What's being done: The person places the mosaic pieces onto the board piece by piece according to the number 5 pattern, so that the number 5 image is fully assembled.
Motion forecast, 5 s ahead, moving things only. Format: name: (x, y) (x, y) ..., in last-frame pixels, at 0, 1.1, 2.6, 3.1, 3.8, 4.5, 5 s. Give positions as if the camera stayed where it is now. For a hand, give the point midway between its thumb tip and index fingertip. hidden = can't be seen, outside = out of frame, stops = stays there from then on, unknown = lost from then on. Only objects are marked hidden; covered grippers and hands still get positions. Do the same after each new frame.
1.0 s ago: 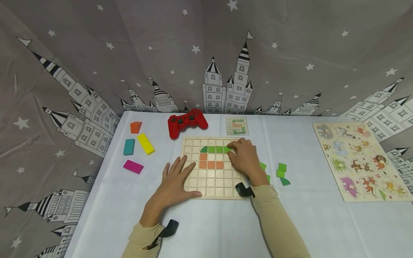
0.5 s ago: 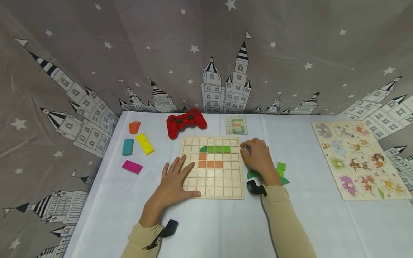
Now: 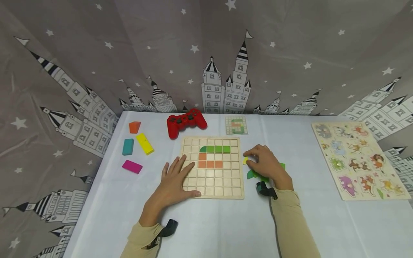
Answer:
yellow mosaic tile: (245, 161) (250, 156) (227, 165) stops
light green square tile: (261, 166) (261, 166) (261, 166) (261, 163) (261, 160) (247, 163) (228, 172)
right hand: (238, 157) (240, 155) (217, 165) (234, 160) (255, 160) (240, 164) (222, 172)

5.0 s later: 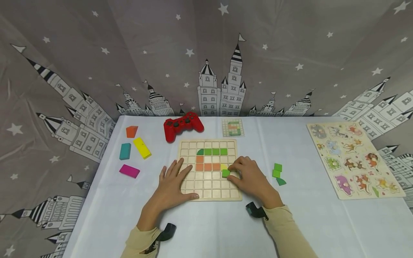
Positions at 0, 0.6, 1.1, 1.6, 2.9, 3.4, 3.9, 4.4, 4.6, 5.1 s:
light green square tile: hidden hidden hidden hidden (255, 175) (252, 173) (226, 183) stops
right hand: (220, 174) (218, 175) (218, 175) (219, 176) (249, 175) (245, 175) (220, 184) (220, 184) (225, 181) (238, 177)

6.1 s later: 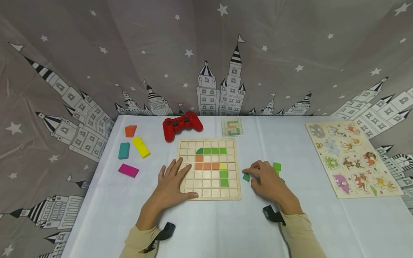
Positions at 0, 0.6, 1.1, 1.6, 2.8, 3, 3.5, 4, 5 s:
dark green quarter-circle tile: (247, 177) (247, 178) (230, 188) (225, 192) stops
light green square tile: (266, 176) (266, 176) (266, 176) (266, 176) (266, 176) (266, 176) (265, 177) (236, 179) (216, 192)
right hand: (240, 175) (238, 179) (221, 189) (216, 193) (228, 185) (244, 176) (256, 178) (228, 181) (208, 193)

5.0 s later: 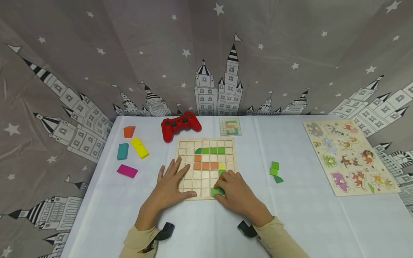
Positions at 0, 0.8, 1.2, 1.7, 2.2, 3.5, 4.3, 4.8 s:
light green square tile: (275, 166) (275, 166) (275, 166) (275, 166) (263, 164) (206, 192) stops
right hand: (207, 193) (237, 172) (272, 164) (269, 166) (256, 165) (199, 192) (199, 192) (217, 183)

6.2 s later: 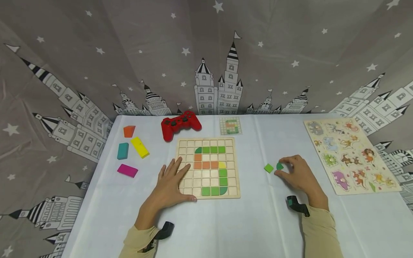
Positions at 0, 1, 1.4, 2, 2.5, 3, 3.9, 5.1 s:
light green square tile: (268, 168) (268, 168) (268, 168) (268, 168) (268, 168) (268, 168) hidden (248, 166)
dark green quarter-circle tile: (279, 166) (276, 163) (243, 169) (201, 191) stops
right hand: (270, 166) (269, 165) (235, 170) (193, 191) (189, 191) (190, 191) (236, 168) (240, 167)

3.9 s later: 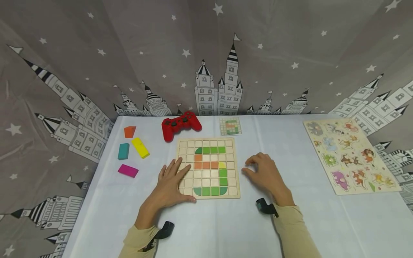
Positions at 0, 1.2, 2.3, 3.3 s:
light green square tile: hidden (248, 166) (198, 182) (197, 182)
right hand: (236, 168) (240, 167) (189, 182) unknown

